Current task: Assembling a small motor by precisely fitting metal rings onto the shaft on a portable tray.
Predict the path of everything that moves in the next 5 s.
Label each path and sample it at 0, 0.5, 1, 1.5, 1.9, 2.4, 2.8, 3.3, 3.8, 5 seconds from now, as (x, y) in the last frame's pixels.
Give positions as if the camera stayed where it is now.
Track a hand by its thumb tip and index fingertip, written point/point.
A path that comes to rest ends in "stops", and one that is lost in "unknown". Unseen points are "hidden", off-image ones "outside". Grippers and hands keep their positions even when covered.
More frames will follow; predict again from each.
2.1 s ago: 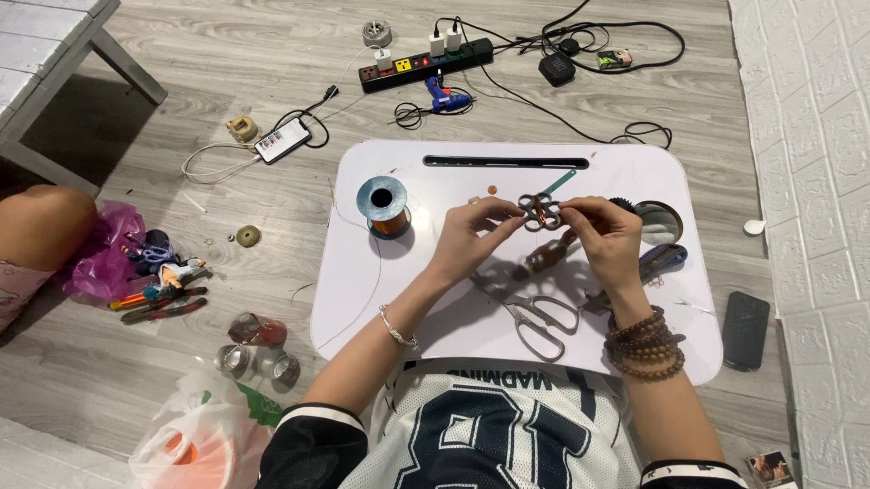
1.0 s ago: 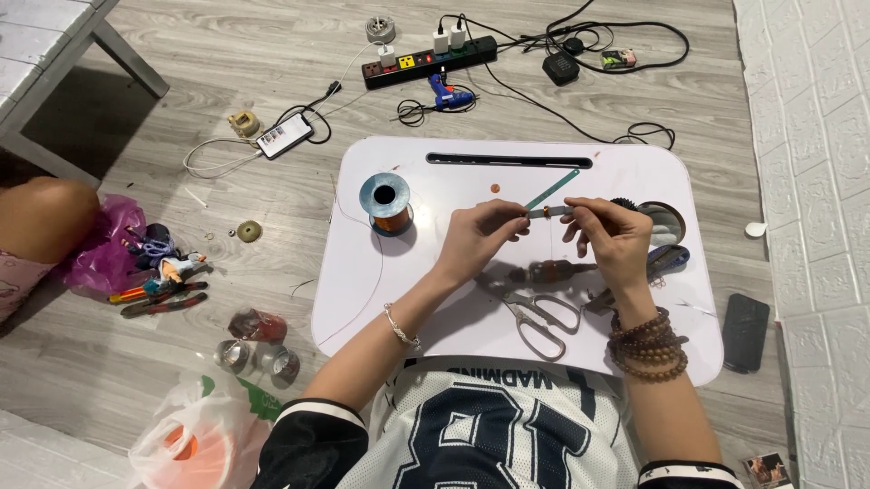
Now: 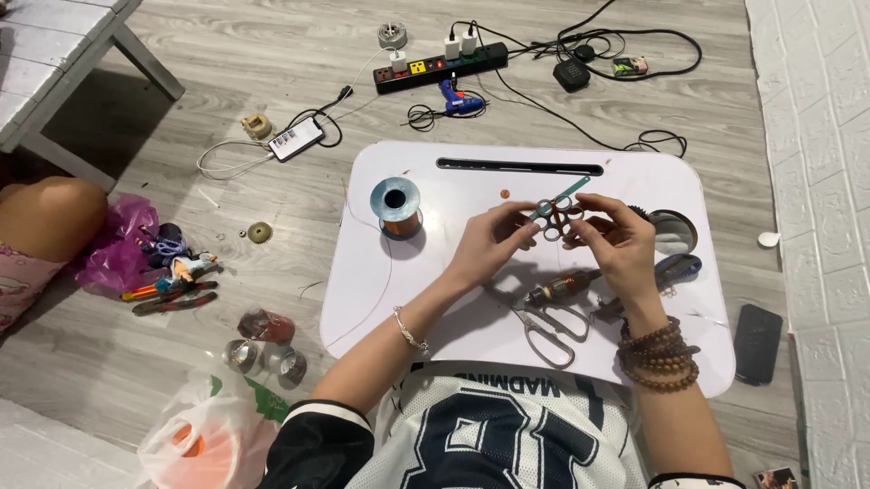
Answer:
cluster of metal rings with copper winding: (557, 219) (554, 221) (554, 231) (551, 232) (541, 222) (536, 227) (529, 232) (526, 230) (529, 227) (538, 234)
left hand: (536, 228)/(536, 208) (528, 218)/(540, 222) (541, 235)/(539, 203) (539, 228)/(540, 223) (531, 218)/(531, 212) (531, 222)/(531, 214) (528, 229)/(528, 217) (524, 227)/(525, 217) (531, 227)/(535, 202) (533, 238)/(545, 234)
right hand: (576, 220)/(579, 194) (574, 222)/(574, 208) (573, 227)/(572, 216) (579, 212)/(561, 204) (550, 258)/(540, 255) (554, 248)/(546, 247) (553, 249)/(543, 247) (550, 251)/(541, 248) (546, 249)/(539, 245) (564, 238)/(555, 218)

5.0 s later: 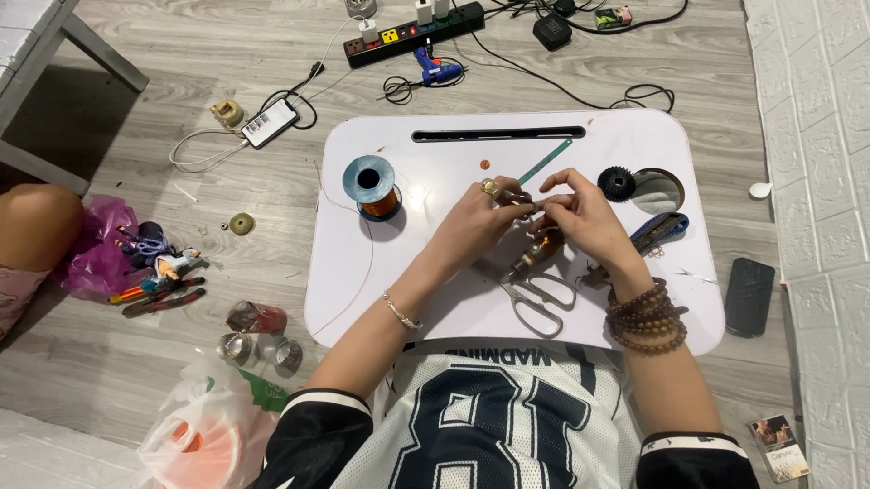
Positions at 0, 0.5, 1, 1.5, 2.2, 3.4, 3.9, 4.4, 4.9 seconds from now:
cluster of metal rings with copper winding: (523, 208) (524, 198) (528, 189) (536, 184) stops
left hand: (518, 212)/(530, 208) (515, 207)/(534, 202) (517, 201)/(517, 186) (515, 207)/(528, 185) (513, 193)/(506, 170) (510, 256)/(529, 228) (502, 260)/(515, 237) (499, 260)/(503, 238) (507, 236)/(515, 231)
right hand: (550, 210)/(539, 190) (535, 192)/(529, 180) (544, 187)/(538, 171) (558, 170)/(541, 168) (547, 183)/(547, 165) (548, 191)/(550, 178) (550, 189)/(553, 180) (544, 194)/(548, 187) (545, 196)/(549, 187)

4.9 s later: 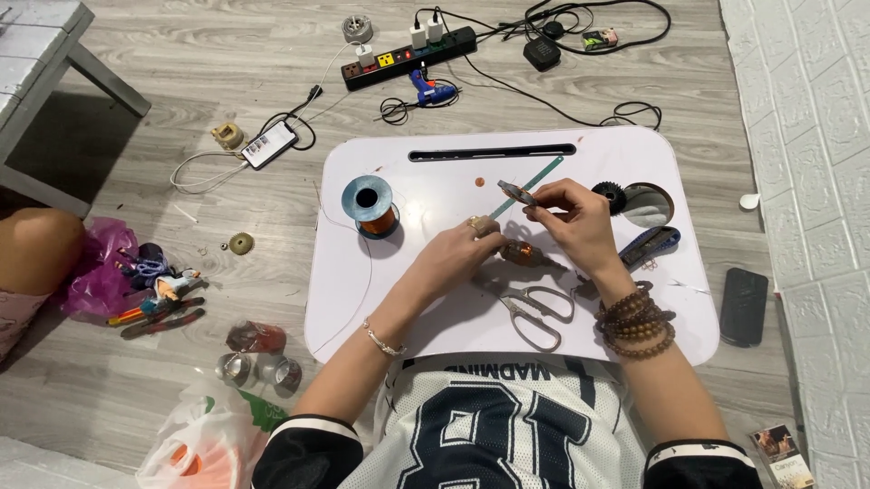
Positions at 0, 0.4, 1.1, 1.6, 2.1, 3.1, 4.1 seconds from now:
motor armature with shaft and copper coils: (521, 254) (517, 259) (514, 258) (490, 261) stops
left hand: (496, 248)/(503, 243) (485, 260)/(497, 250) (494, 272)/(495, 256) (500, 196)/(497, 187) (503, 198)/(507, 189) (497, 193)/(504, 192) (496, 196)/(499, 180)
right hand: (531, 208)/(535, 199) (533, 205)/(539, 196) (534, 206)/(536, 198) (534, 204)/(531, 203) (546, 199)/(545, 176) (543, 201)/(537, 195) (545, 195)/(533, 191)

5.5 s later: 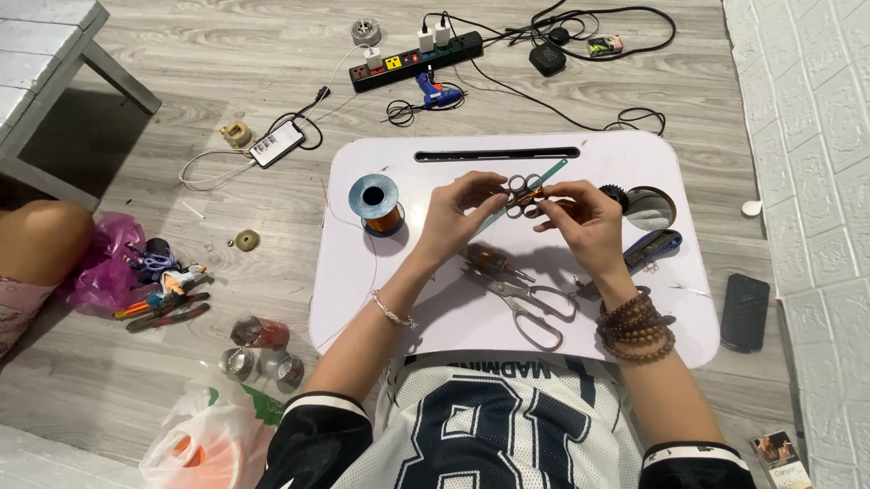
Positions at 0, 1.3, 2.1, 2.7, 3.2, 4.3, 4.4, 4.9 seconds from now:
cluster of metal rings with copper winding: (523, 196) (517, 218) (522, 196) (522, 197) (518, 198) (517, 191) stops
left hand: (506, 200)/(505, 179) (496, 198)/(502, 200) (501, 200)/(508, 194) (498, 197)/(504, 187) (500, 202)/(503, 171) (500, 197)/(500, 190) (499, 195)/(501, 187) (494, 192)/(500, 174)
right hand: (544, 201)/(546, 188) (541, 209)/(536, 198) (541, 202)/(543, 185) (548, 190)/(532, 194) (539, 202)/(543, 188) (545, 196)/(544, 179) (543, 192)/(544, 167) (537, 188)/(533, 181)

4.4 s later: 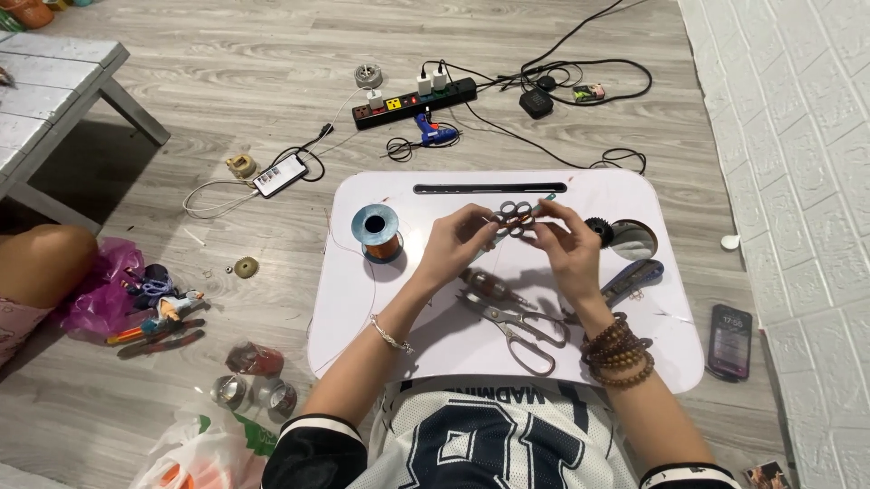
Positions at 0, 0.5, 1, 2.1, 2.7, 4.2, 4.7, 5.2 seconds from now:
right hand: (538, 224)/(539, 202) (532, 221)/(529, 214) (527, 227)/(525, 217) (541, 223)/(531, 218) (538, 225)/(535, 214) (542, 225)/(540, 214) stops

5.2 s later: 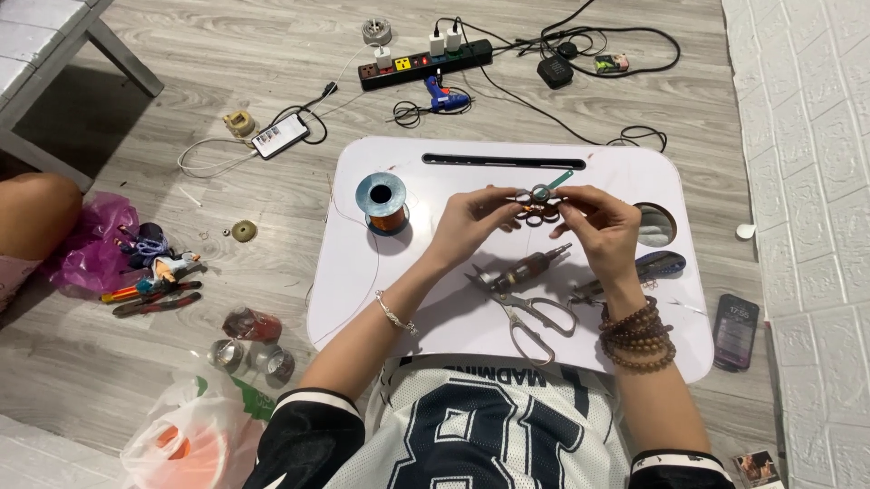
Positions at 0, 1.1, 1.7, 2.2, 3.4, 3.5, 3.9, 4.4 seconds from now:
right hand: (563, 206)/(561, 188) (556, 204)/(555, 188) (563, 203)/(555, 216) (566, 203)/(555, 198) (566, 210)/(565, 196) (568, 206)/(566, 185) (559, 210)/(554, 205) (570, 204)/(559, 203)

